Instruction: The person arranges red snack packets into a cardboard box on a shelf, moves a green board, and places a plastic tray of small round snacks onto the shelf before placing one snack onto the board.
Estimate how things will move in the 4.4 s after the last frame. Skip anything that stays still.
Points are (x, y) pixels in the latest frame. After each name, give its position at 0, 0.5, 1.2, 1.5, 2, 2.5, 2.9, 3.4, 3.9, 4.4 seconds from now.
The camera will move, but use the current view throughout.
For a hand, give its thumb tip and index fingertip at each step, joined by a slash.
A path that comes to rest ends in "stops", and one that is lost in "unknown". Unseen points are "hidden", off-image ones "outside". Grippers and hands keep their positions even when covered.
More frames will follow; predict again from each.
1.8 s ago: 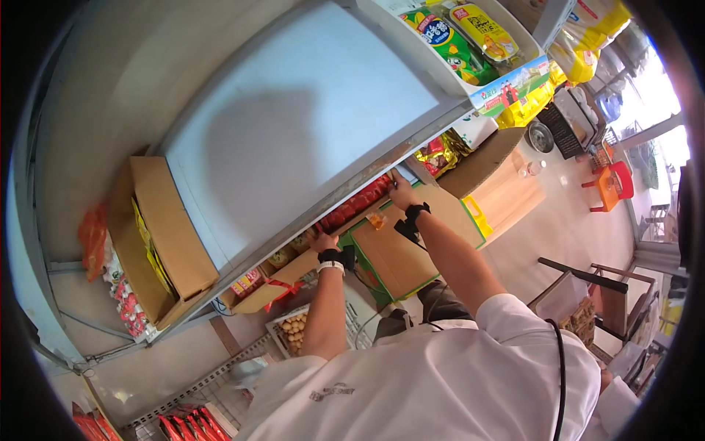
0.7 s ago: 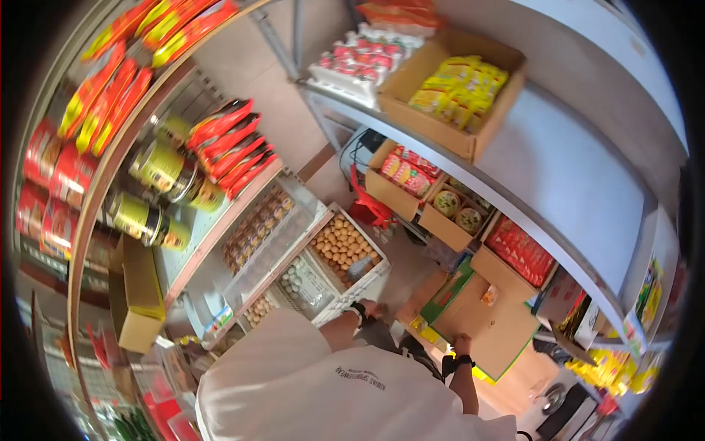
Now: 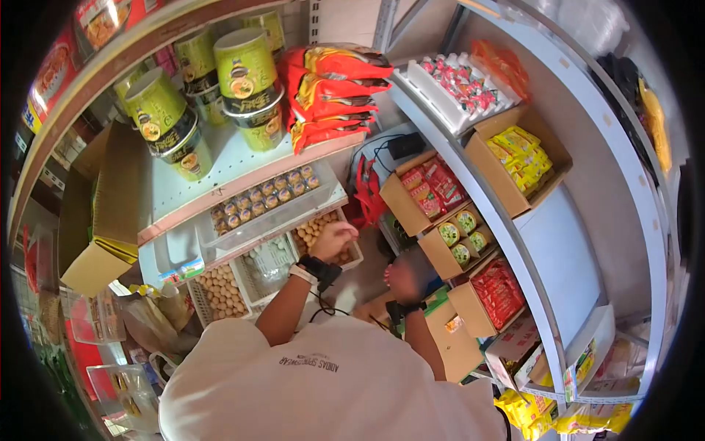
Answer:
clear plastic tray of round snacks: (270, 205) (270, 205) (268, 210) (270, 212) (331, 223) (406, 275) (454, 334) (503, 358) (536, 313) (534, 301)
left hand: (350, 235)/(355, 233) (282, 217)/(293, 222) (251, 221)/(255, 222) (247, 229)/(254, 224) (273, 247)/(280, 247) (330, 268)/(339, 272) (384, 310)/(386, 319) (472, 320)/(463, 327) (520, 281)/(510, 293) (523, 230)/(529, 207)
right hand: (393, 264)/(389, 274) (366, 260)/(365, 269) (334, 229)/(332, 235) (353, 224)/(350, 227) (391, 252)/(397, 246) (436, 348)/(456, 337) (458, 424)/(481, 415) outside/(508, 440) (534, 402)/(545, 400) (553, 386)/(559, 382)

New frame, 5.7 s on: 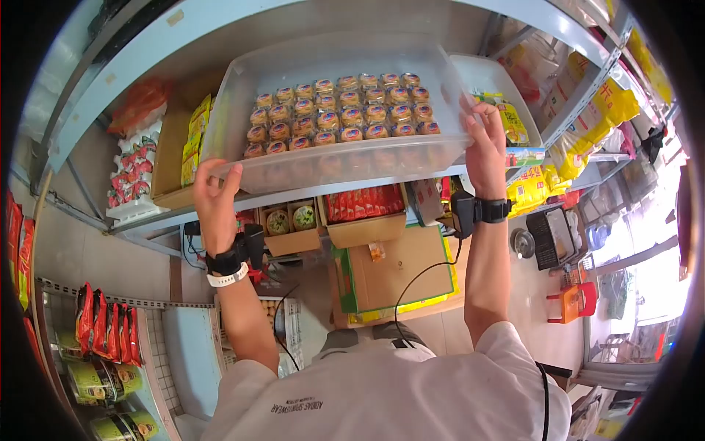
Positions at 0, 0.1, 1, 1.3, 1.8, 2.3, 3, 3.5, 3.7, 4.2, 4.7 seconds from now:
small round wrapped snack: hidden hidden hidden hidden hidden hidden hidden hidden hidden (234, 129) (374, 281)
left hand: (236, 167)/(227, 161) (237, 161)/(229, 156) (247, 174)/(240, 164) (182, 217)/(183, 208) (168, 231)/(179, 227) (251, 145)/(256, 141) (272, 154)/(269, 144) (275, 149)/(272, 140) (266, 145)/(265, 134) (245, 131)/(250, 120) (367, 283)/(371, 278)
right hand: (472, 119)/(476, 111) (468, 111)/(471, 101) (456, 127)/(457, 113) (524, 143)/(517, 141) (499, 160)/(488, 164) (260, 151)/(263, 140) (263, 175)/(275, 146) (264, 169)/(271, 152) (264, 165)/(269, 148) (249, 130)/(249, 115) (375, 284)/(381, 275)

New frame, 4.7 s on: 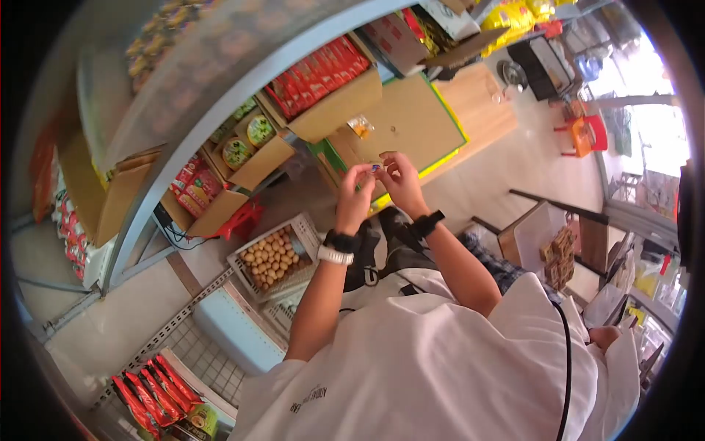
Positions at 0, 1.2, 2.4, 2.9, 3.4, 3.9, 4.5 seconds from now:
green-edged cardboard board: (397, 132) (398, 145) (400, 148) (394, 152) stops
small round wrapped snack: (377, 169) (391, 195) (391, 195) (387, 198) (383, 203) stops
left hand: (370, 177)/(372, 168) (371, 185)/(353, 183) (361, 150)/(358, 144) (377, 203)/(373, 199) (354, 191)/(352, 190) (91, 155)/(102, 134) (124, 64)/(140, 61)
right hand: (379, 172)/(382, 159) (454, 151)/(464, 137) (450, 162)/(453, 152) (390, 195)/(394, 192) (385, 183)/(386, 179) (180, 106)/(181, 100) (112, 70)/(118, 70)

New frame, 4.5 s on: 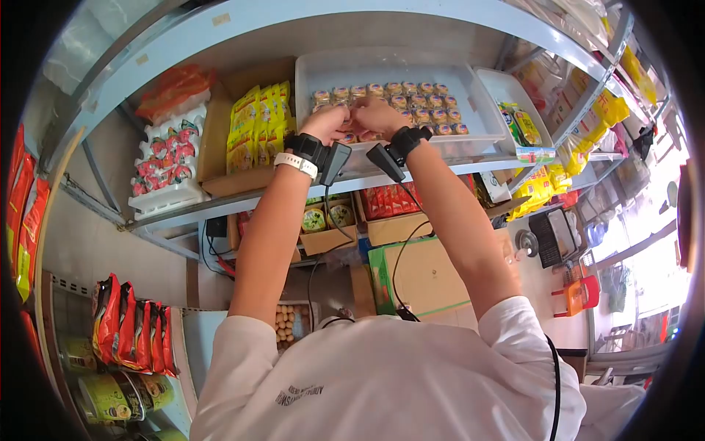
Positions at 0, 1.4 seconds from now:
left hand: (351, 113)/(352, 119) (347, 107)/(340, 112)

